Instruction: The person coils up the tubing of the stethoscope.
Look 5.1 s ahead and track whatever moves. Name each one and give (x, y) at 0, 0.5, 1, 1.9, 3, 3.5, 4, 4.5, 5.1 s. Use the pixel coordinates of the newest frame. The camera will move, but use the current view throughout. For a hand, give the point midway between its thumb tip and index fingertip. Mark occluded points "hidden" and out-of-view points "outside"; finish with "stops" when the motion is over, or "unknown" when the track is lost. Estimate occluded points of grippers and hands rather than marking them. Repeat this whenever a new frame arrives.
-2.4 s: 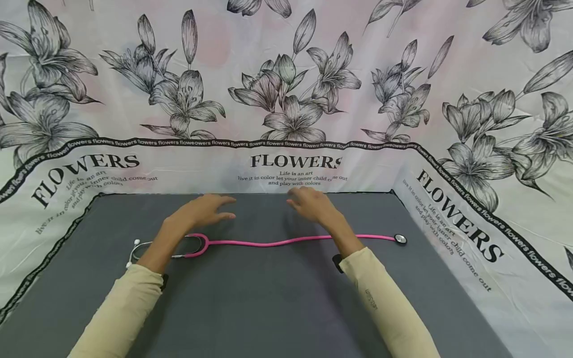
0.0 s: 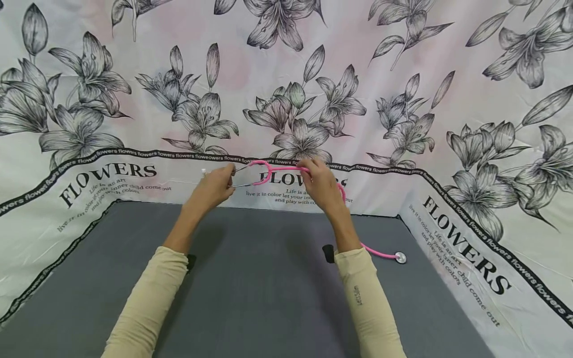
pink stethoscope: (295, 168) (301, 165) (297, 173) (282, 187) (278, 195) (277, 196) (280, 197) (287, 195) (281, 194)
left hand: (240, 181) (255, 174) (253, 176) (259, 185) (274, 195) (273, 194) (272, 193) (265, 188) (266, 185)
right hand: (303, 170) (315, 166) (314, 175) (283, 190) (275, 193) (278, 189) (282, 184) (298, 184) (279, 196)

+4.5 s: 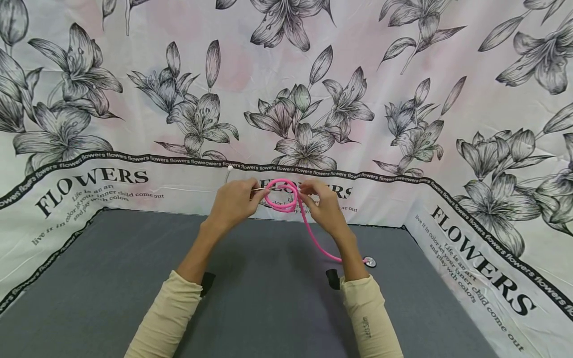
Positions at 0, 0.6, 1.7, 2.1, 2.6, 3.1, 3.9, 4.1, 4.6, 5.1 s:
pink stethoscope: (291, 204) (284, 203) (268, 190) (277, 194) (291, 203) (295, 204) (301, 204) (302, 206) (301, 206) (290, 189)
left hand: (267, 196) (269, 193) (258, 183) (265, 186) (284, 198) (293, 201) (299, 209) (300, 210) (298, 199) (283, 181)
right hand: (303, 192) (282, 204) (261, 225) (279, 222) (302, 191) (310, 187) (314, 187) (318, 190) (312, 190) (295, 195)

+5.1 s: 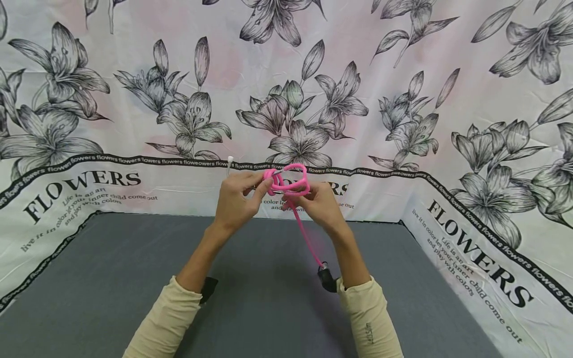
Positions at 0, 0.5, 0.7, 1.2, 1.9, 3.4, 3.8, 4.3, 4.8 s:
pink stethoscope: (284, 187) (273, 181) (267, 179) (269, 181) (279, 191) (284, 206) (285, 209) (288, 202) (277, 186)
left hand: (276, 179) (266, 173) (263, 171) (265, 176) (278, 187) (283, 211) (285, 214) (285, 200) (274, 186)
right hand: (289, 193) (274, 199) (269, 206) (273, 220) (290, 189) (296, 193) (298, 194) (295, 193) (279, 198)

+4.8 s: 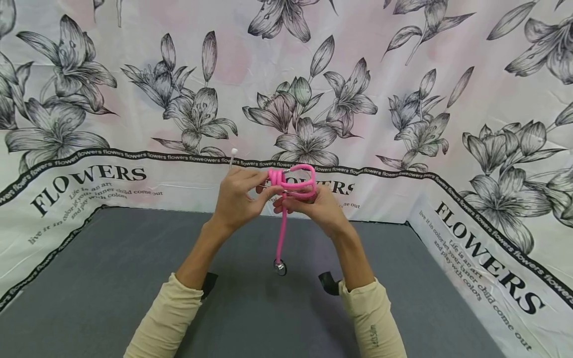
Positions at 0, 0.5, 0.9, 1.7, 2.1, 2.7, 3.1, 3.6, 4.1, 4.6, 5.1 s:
pink stethoscope: (284, 185) (263, 172) (264, 169) (291, 191) (282, 183) (273, 175) (268, 172) (262, 170) (274, 183) (283, 196) (285, 202)
left hand: (281, 184) (261, 178) (265, 181) (290, 195) (283, 184) (272, 180) (267, 179) (262, 178) (272, 189) (282, 208) (284, 211)
right hand: (285, 197) (274, 222) (289, 196) (292, 191) (279, 202) (276, 199) (269, 204) (273, 212) (292, 192) (300, 192) (300, 193)

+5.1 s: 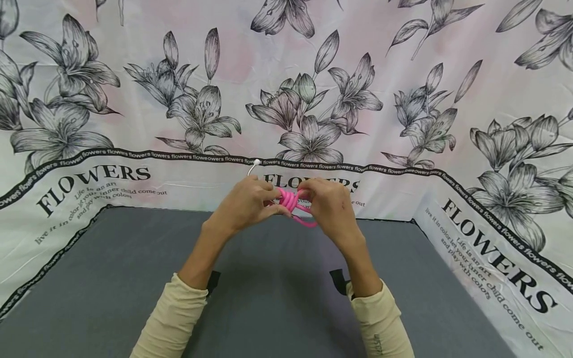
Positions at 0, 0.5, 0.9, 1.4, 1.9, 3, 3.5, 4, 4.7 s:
pink stethoscope: (289, 201) (295, 205) (295, 200) (287, 176) (274, 167) (285, 172) (296, 179) (289, 175) hidden
left hand: (289, 210) (294, 215) (293, 205) (283, 181) (275, 177) (284, 181) (295, 189) (290, 186) unknown
right hand: (304, 192) (312, 193) (309, 188) (296, 191) (286, 188) (315, 169) (319, 175) (314, 177) unknown

